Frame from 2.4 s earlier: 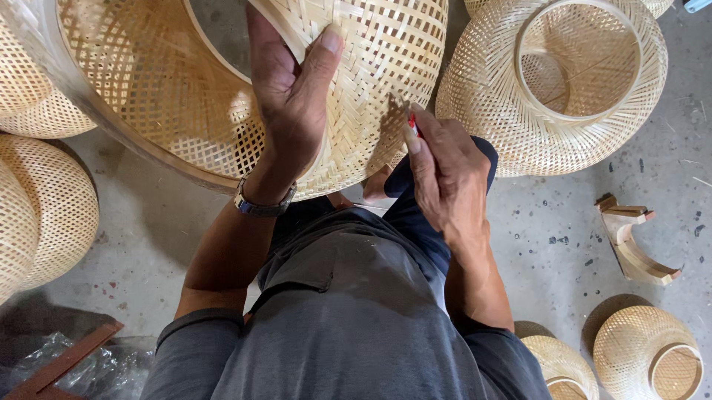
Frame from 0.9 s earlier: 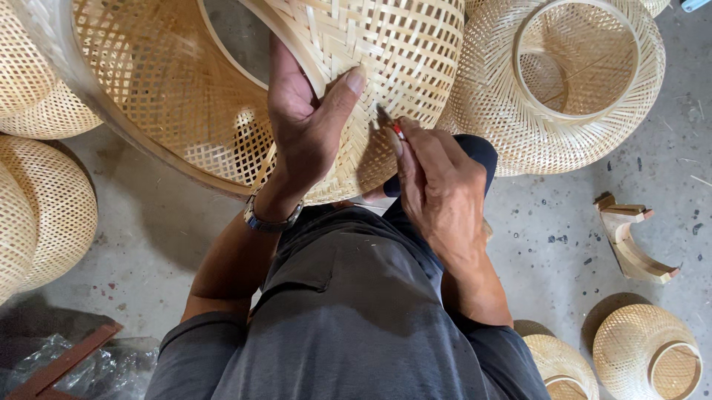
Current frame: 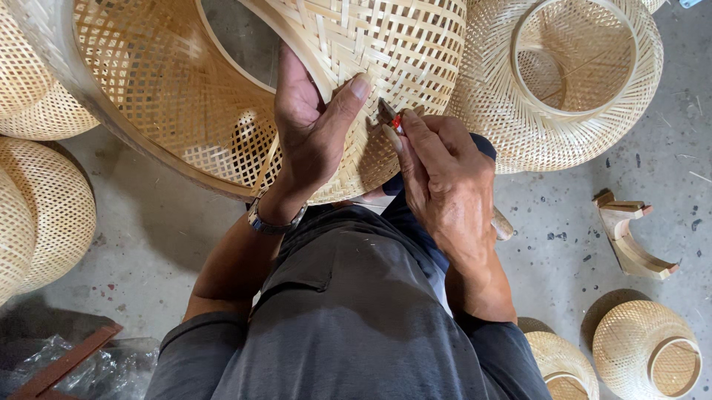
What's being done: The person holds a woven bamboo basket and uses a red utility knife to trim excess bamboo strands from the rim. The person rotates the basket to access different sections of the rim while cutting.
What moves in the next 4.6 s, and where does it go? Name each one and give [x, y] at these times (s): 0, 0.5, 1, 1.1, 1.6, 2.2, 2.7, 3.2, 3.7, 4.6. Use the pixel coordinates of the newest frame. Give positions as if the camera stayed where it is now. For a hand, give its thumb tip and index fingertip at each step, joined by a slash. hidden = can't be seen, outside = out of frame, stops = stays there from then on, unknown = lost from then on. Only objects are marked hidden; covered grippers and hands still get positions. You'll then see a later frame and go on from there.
large woven bamboo basket: [251, 76] [252, 76] [252, 75] [253, 74] [249, 73] [246, 72] [246, 70] [227, 71] [236, 74] [237, 76]
red utility knife: [397, 123] [397, 126] [398, 121] [399, 121] [429, 130] [414, 137] [442, 172] [463, 199] [421, 138] [396, 114]
left hand: [359, 82]/[327, 26] [360, 84]/[325, 24] [361, 83]/[329, 28] [360, 82]/[328, 29] [351, 85]/[317, 28] [354, 89]/[317, 35] [357, 89]/[318, 33] [332, 79]/[298, 22] [344, 93]/[313, 35] [357, 77]/[318, 19]
right hand: [396, 136]/[405, 112] [394, 138]/[402, 117] [400, 133]/[405, 114] [400, 134]/[406, 113] [416, 137]/[434, 108] [397, 146]/[433, 84] [401, 129]/[414, 91] [480, 105]/[501, 76] [418, 145]/[420, 121] [399, 128]/[406, 107]

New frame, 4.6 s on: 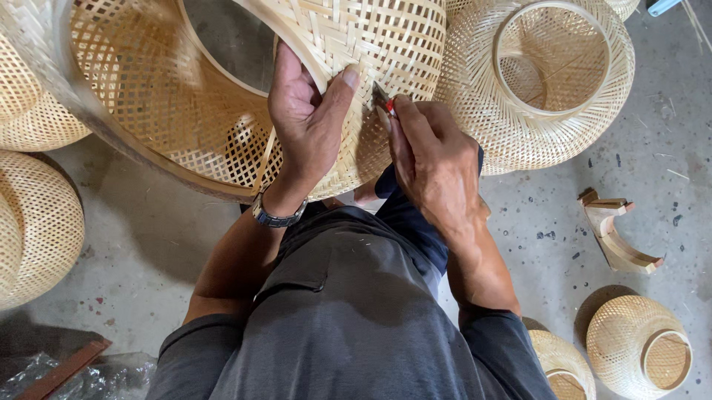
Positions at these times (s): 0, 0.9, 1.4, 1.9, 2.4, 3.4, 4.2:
large woven bamboo basket: [236, 73] [239, 69] [256, 58] [326, 35] [417, 30] [523, 39] [487, 32]
red utility knife: [389, 107] [396, 97] [406, 103] [473, 114] [527, 140] [580, 164] [561, 159]
left hand: [351, 72]/[312, 18] [353, 74]/[322, 19] [373, 62]/[344, 13] [438, 72]/[422, 18] [507, 92]/[498, 51] [588, 115]/[594, 70] [576, 104]/[585, 62]
right hand: [393, 120]/[399, 99] [396, 110]/[400, 94] [407, 115]/[415, 95] [477, 126]/[468, 119] [532, 152]/[525, 144] [575, 172]/[585, 161] [553, 162]/[571, 157]

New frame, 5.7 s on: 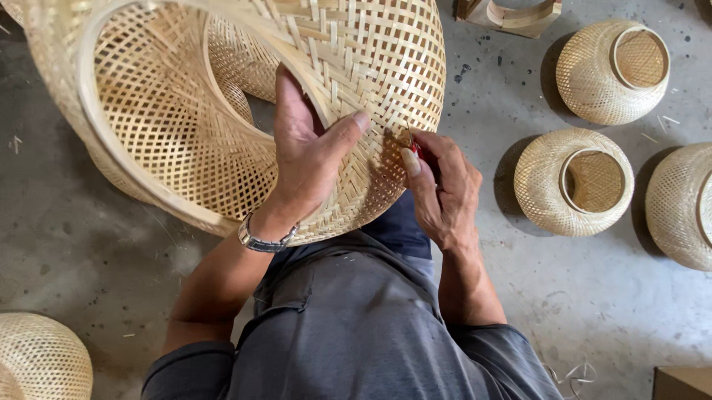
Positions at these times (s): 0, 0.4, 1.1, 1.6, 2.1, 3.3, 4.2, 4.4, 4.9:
large woven bamboo basket: [239, 100] [231, 121] [233, 133] [234, 127] [235, 114] [205, 133] [207, 129] [202, 127] [214, 122]
red utility knife: [415, 149] [412, 173] [415, 171] [434, 164] [392, 153] [371, 136] [530, 80] [464, 189] [416, 206]
left hand: [362, 112]/[319, 48] [365, 122]/[321, 60] [361, 129]/[321, 72] [366, 125]/[328, 66] [358, 104]/[315, 50] [349, 103]/[307, 78] [346, 87]/[325, 68] [328, 96]/[305, 68] [307, 82]/[311, 42]
right hand: [409, 154]/[413, 136] [393, 184]/[406, 140] [385, 183]/[379, 138] [396, 167]/[383, 144] [381, 163]/[403, 103] [366, 147]/[372, 109] [498, 76]/[519, 48] [478, 95]/[487, 71] [422, 126]/[403, 134]

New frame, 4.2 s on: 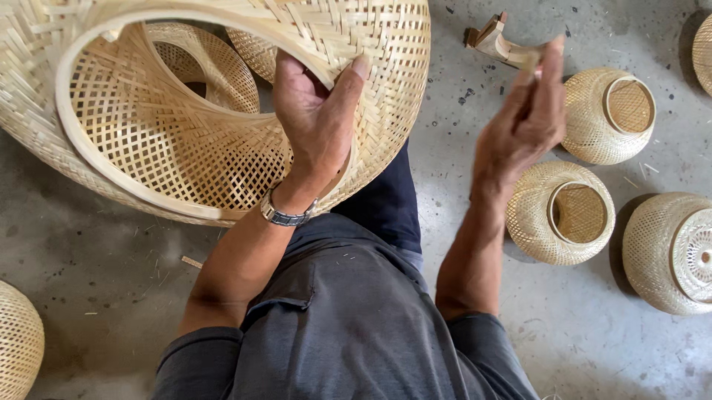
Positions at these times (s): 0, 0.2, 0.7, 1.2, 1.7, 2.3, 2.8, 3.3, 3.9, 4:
large woven bamboo basket: [217, 93] [213, 90] [227, 83] [248, 78] [255, 79] stops
red utility knife: [534, 80] [461, 185] [413, 198] [422, 145] [398, 140] [398, 136] [400, 137] stops
left hand: [358, 66]/[339, 45] [340, 72]/[320, 42] [323, 53]/[329, 16] [348, 90]/[337, 58] [370, 99]/[332, 51] [369, 101]/[335, 53] [370, 101]/[337, 58] [374, 104]/[344, 63] stops
right hand: [504, 74]/[526, 48] [483, 93]/[492, 72] [426, 119]/[406, 127] [417, 150]/[440, 114] [388, 153]/[403, 133] [390, 147]/[402, 129] [391, 146]/[402, 132] [394, 146]/[408, 128] stops

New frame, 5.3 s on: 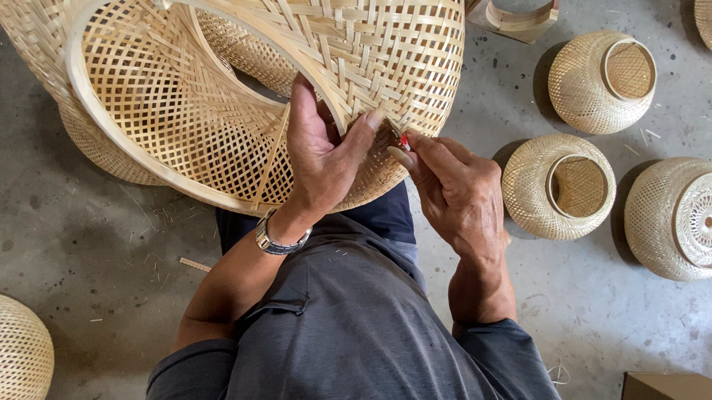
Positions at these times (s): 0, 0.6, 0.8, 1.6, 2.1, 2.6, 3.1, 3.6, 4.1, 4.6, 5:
red utility knife: [404, 141] [401, 138] [400, 136] [396, 140] [433, 163] [423, 159] [417, 161] [416, 149] [401, 146] stops
right hand: [396, 153]/[407, 136] [396, 151]/[404, 131] [396, 146]/[403, 129] [388, 155]/[404, 131] [384, 163]/[406, 125] [391, 159]/[398, 125] [388, 160]/[394, 122] [412, 160]/[423, 139] [398, 158]/[411, 135] stops

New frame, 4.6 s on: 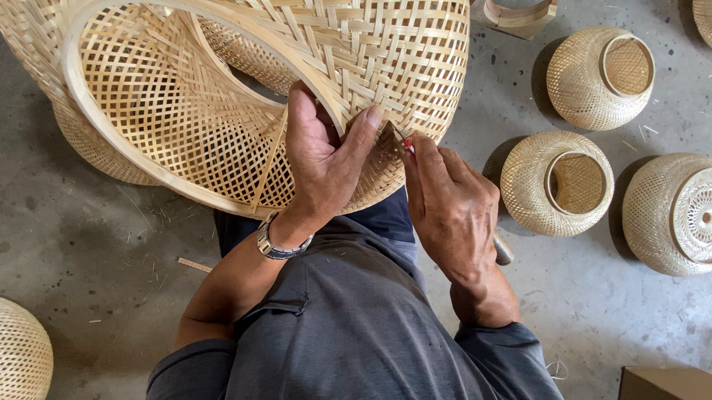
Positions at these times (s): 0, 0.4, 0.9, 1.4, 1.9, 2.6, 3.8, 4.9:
red utility knife: [408, 146] [406, 144] [414, 149] [405, 142] [405, 142] [406, 140] [433, 165] [405, 158]
left hand: [373, 111]/[348, 86] [369, 111]/[346, 86] [365, 110]/[349, 85] [368, 111]/[351, 91] [370, 112]/[353, 92] [364, 112]/[353, 101] [378, 117]/[355, 86] [363, 109]/[337, 73]

